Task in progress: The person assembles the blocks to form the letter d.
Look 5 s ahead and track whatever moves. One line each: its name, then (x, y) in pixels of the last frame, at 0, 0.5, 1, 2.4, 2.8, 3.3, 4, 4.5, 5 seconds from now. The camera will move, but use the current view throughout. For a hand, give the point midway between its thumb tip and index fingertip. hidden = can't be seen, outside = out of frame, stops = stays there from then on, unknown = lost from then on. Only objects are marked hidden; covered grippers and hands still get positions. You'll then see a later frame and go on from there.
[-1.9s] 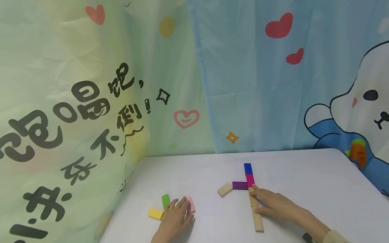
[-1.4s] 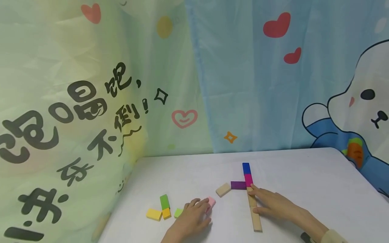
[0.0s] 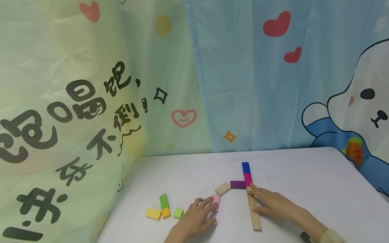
long green block: (164, 201) (164, 201) (164, 200) (210, 225) (219, 224) stops
left hand: (221, 209) (218, 205) (177, 199) (219, 236) (228, 235) stops

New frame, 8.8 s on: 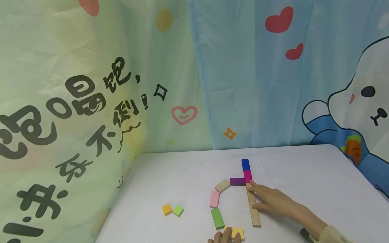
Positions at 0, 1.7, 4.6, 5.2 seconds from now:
small light green square block: (178, 211) (178, 211) (250, 236) (250, 235)
left hand: outside (234, 231) outside outside

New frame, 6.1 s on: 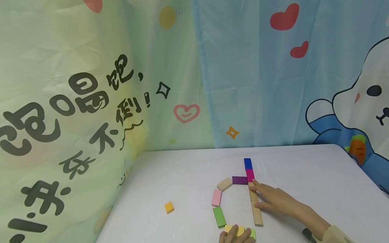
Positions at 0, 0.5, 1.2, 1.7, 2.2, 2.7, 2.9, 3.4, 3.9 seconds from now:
small orange square block: (169, 207) (169, 207) (167, 211) (213, 224) (269, 241) (262, 233) (262, 231) (261, 231) hidden
left hand: outside (228, 218) (182, 215) unknown

